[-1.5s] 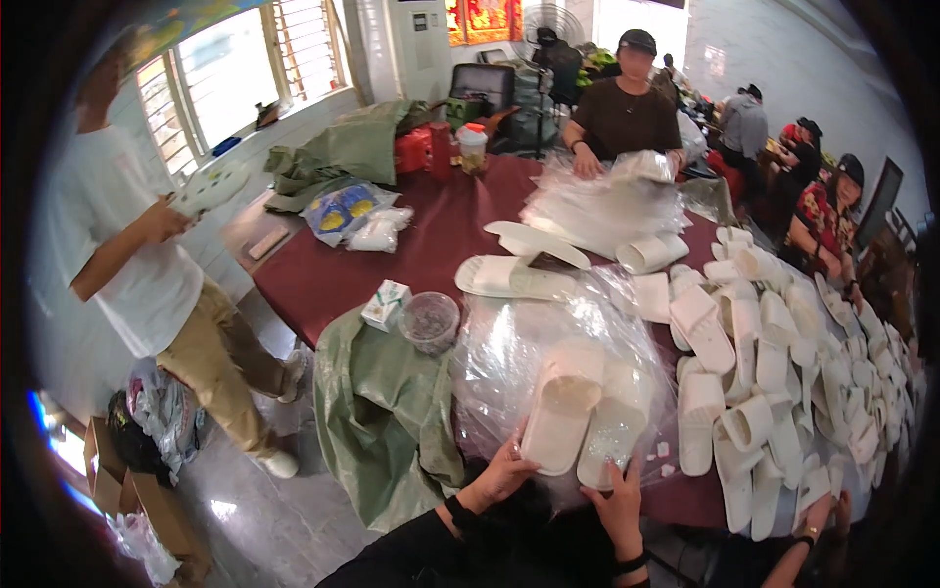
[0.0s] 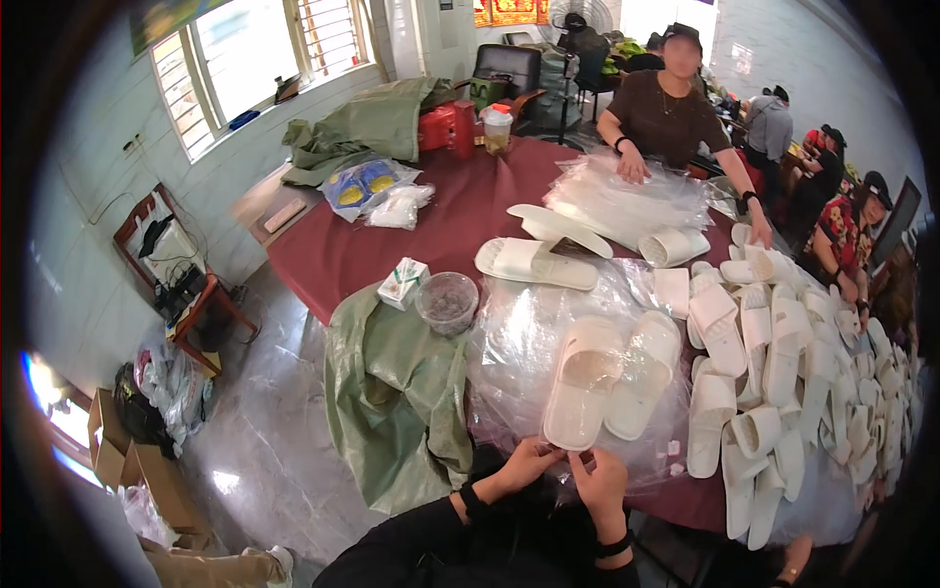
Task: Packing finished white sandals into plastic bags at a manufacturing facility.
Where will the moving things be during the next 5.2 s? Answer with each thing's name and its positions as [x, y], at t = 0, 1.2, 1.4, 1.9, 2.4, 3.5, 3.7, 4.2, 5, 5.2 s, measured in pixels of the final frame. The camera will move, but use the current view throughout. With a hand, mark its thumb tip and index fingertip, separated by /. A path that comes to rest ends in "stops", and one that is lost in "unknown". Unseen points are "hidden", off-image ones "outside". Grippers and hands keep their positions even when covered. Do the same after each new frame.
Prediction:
pair of white sandals: [611, 379] [606, 395] [587, 399] [576, 397] [582, 390] [511, 364] [501, 355] [417, 413] [476, 369] [489, 366]
clear plastic bag: [608, 382] [592, 395] [572, 399] [566, 393] [572, 386] [525, 361] [514, 355] [434, 419] [491, 372] [498, 371]
green woven sack: [399, 397] [399, 397] [399, 397] [385, 402] [370, 408] stops
left hand: [564, 452]/[575, 448] [619, 475]/[627, 464] [572, 444]/[578, 435] [458, 423]/[447, 391] [529, 433]/[532, 400] [583, 448]/[578, 424] [591, 458]/[592, 426] [584, 452]/[582, 412] [519, 485]/[538, 476] [435, 413]/[444, 419]
right hand: [573, 455]/[583, 460] [599, 460]/[646, 410] [592, 462]/[624, 415] [619, 444]/[633, 413] [662, 432]/[659, 416] [594, 428]/[577, 414] [565, 422]/[543, 416] [466, 429]/[464, 423] [553, 376]/[532, 374] [561, 377]/[541, 373]

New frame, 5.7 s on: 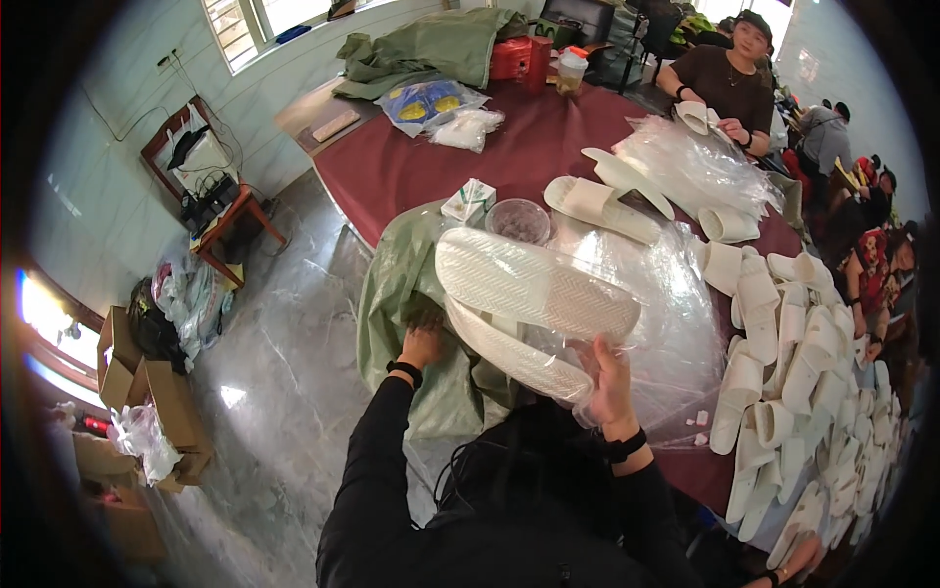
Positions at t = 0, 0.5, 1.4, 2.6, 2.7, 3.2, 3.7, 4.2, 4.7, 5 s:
pair of white sandals: [532, 312] [474, 338] hidden hidden hidden hidden hidden hidden hidden hidden
clear plastic bag: [540, 316] [486, 344] hidden hidden hidden hidden hidden hidden hidden hidden
pair of white sandals: [765, 304] [765, 304] [765, 304] [765, 304] [765, 304] [765, 304] [818, 371] [808, 379] [814, 357] [814, 348]
green woven sack: [426, 323] [434, 312] [430, 330] [637, 306] stops
left hand: [439, 343]/[442, 318] [408, 348]/[404, 342] [357, 350]/[355, 345] [598, 391]/[610, 358] stops
right hand: [600, 339]/[583, 327] [516, 373]/[520, 364] [461, 430]/[466, 407] [712, 426]/[723, 414] [725, 421]/[738, 408] [817, 388]/[818, 399] [838, 372]/[840, 368] [816, 379]/[817, 382] [839, 365]/[833, 358] [838, 357]/[832, 345]

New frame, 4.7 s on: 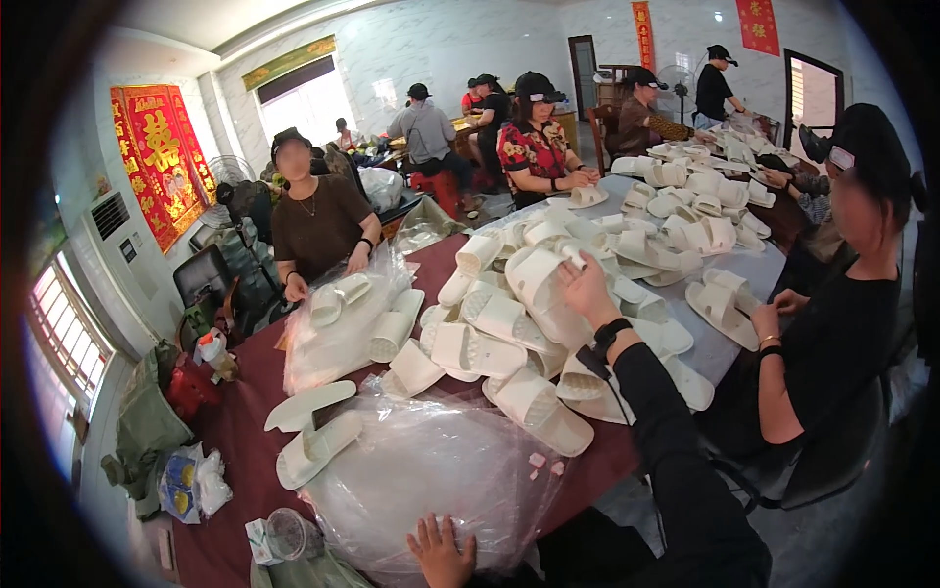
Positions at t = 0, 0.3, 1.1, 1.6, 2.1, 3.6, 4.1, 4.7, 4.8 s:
pair of white sandals: [555, 291] [542, 291] [519, 264] [495, 446] [467, 480] [484, 468] [489, 500] [500, 550] [495, 555]
clear plastic bag: [438, 479] [438, 479] [438, 479] [438, 479] [438, 479] [438, 479] [420, 482] stops
left hand: [473, 538]/[447, 517] [474, 538]/[449, 517] [474, 535]/[448, 516] [473, 536]/[447, 516] [478, 531]/[450, 511] [489, 524]/[462, 504] [463, 526]/[448, 510] [416, 514]/[414, 516] [415, 512]/[411, 513]
right hand: [582, 253]/[575, 254] [572, 254]/[560, 254] [576, 250]/[549, 253] [545, 420]/[512, 421] [492, 461]/[482, 465] [496, 449]/[510, 441] [534, 476]/[518, 471] [545, 530]/[526, 528] [536, 531]/[518, 530]

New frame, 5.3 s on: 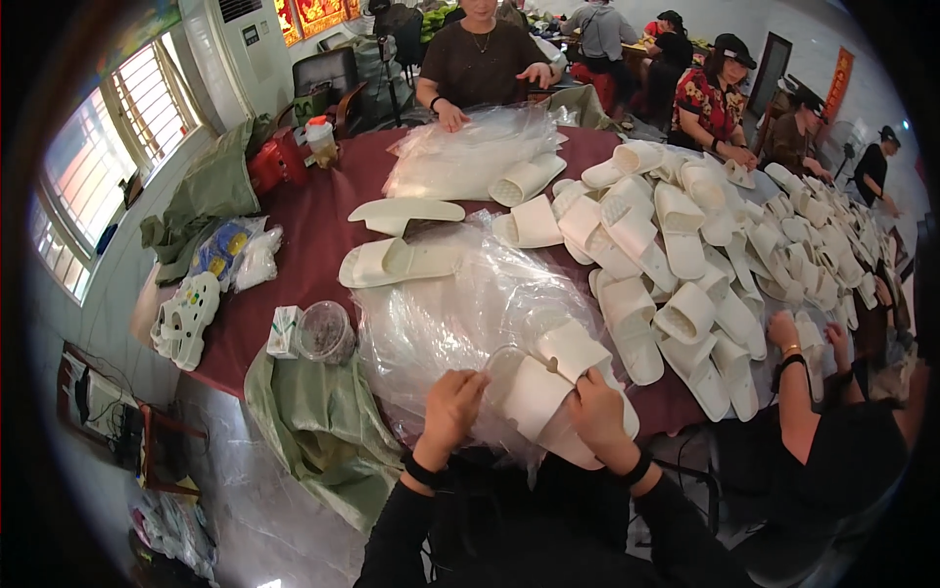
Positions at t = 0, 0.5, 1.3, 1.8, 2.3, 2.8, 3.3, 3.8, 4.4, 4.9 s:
pair of white sandals: [564, 394] [530, 396] [546, 385] [539, 369] [537, 376] [537, 374] [539, 357] stops
clear plastic bag: [492, 350] [485, 351] [504, 358] [508, 343] [516, 340] stops
left hand: [485, 384]/[485, 375] [498, 394]/[507, 364] [533, 410]/[545, 371] [497, 407]/[490, 389] [479, 407]/[472, 386] [477, 408]/[476, 384] [481, 408]/[480, 389] [477, 404]/[475, 385] stops
right hand: [571, 392]/[579, 391] [542, 402]/[548, 400] [565, 391]/[567, 391] [554, 377]/[562, 375] [550, 456]/[536, 424] [536, 464]/[509, 423] [550, 486]/[529, 460] outside outside outside

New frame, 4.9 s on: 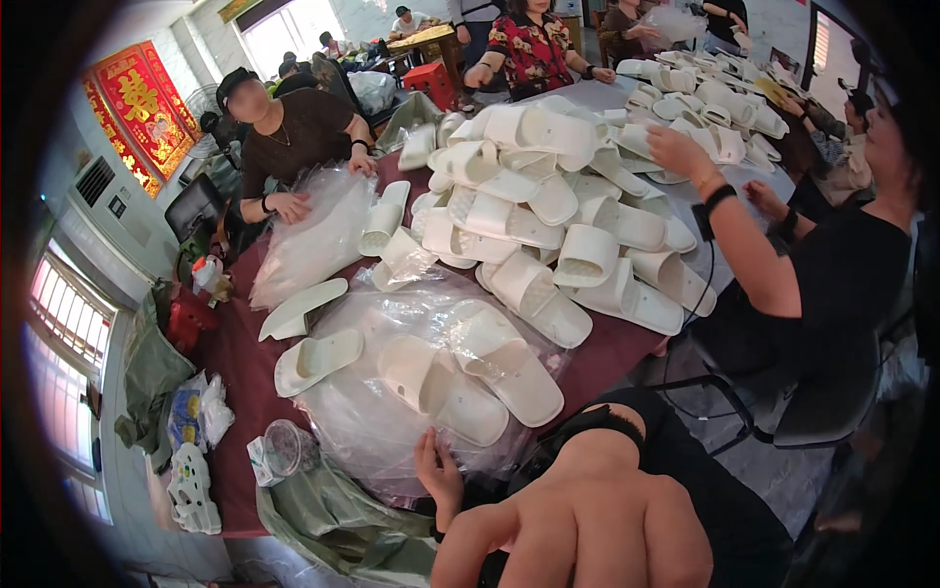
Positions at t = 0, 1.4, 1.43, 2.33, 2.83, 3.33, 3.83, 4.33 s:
pair of white sandals: [472, 375] [463, 378] [463, 378] [461, 376] [456, 382] [450, 385] [450, 382] [448, 371]
clear plastic bag: [452, 359] [447, 362] [446, 363] [442, 361] [439, 365] stops
left hand: [440, 444]/[431, 429] [437, 443]/[422, 429] [438, 443]/[422, 429] [435, 460]/[422, 443] [429, 460]/[428, 446] [414, 463]/[402, 446] [449, 453]/[391, 461] [425, 452]/[422, 440]
right hand: outside [506, 467]/[480, 447] [510, 470]/[485, 450] [486, 445]/[461, 427] [468, 452]/[450, 428] [487, 450]/[467, 422] [503, 471]/[470, 427] [484, 443]/[471, 407]

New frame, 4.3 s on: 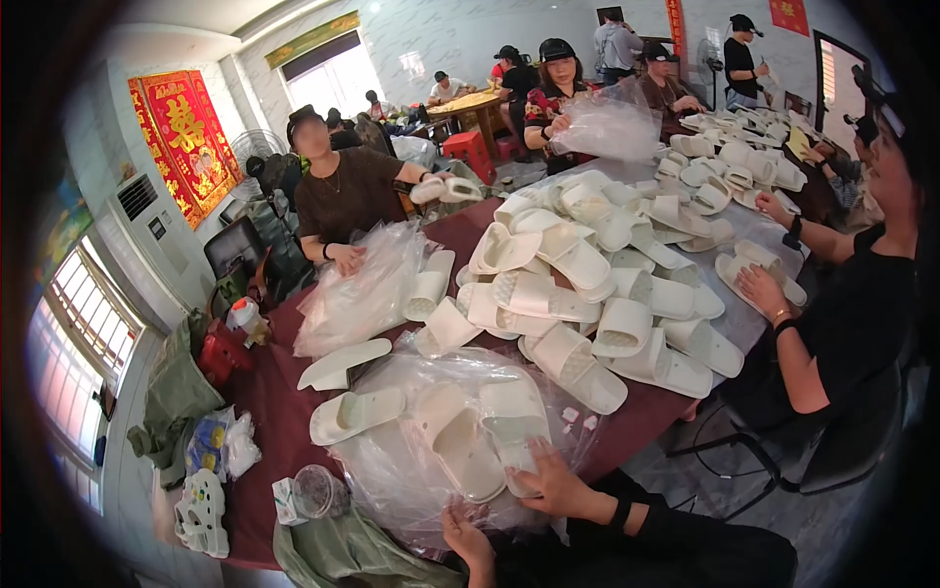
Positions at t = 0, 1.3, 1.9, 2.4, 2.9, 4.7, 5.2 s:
pair of white sandals: [486, 435] [483, 419] [489, 447] [492, 417] outside hidden hidden
clear plastic bag: [479, 434] [478, 422] [483, 447] [482, 416] outside hidden hidden
green woven sack: [345, 554] [345, 554] [345, 554] [354, 572] [354, 576] [311, 562] [311, 562]
bunch of clear plastic bags: [609, 125] [609, 125] [609, 125] [609, 125] [609, 125] [609, 125] [410, 390]
left hand: [459, 510]/[457, 498] [492, 508]/[490, 496] [523, 526]/[518, 508] [398, 577]/[397, 579] outside [361, 474]/[367, 470] [369, 472]/[383, 451]
right hand: [519, 503]/[509, 469] [533, 461]/[540, 434] [542, 478]/[507, 445] [559, 414]/[548, 403] [386, 570]/[378, 564] [430, 378]/[433, 387] [484, 407]/[520, 405]

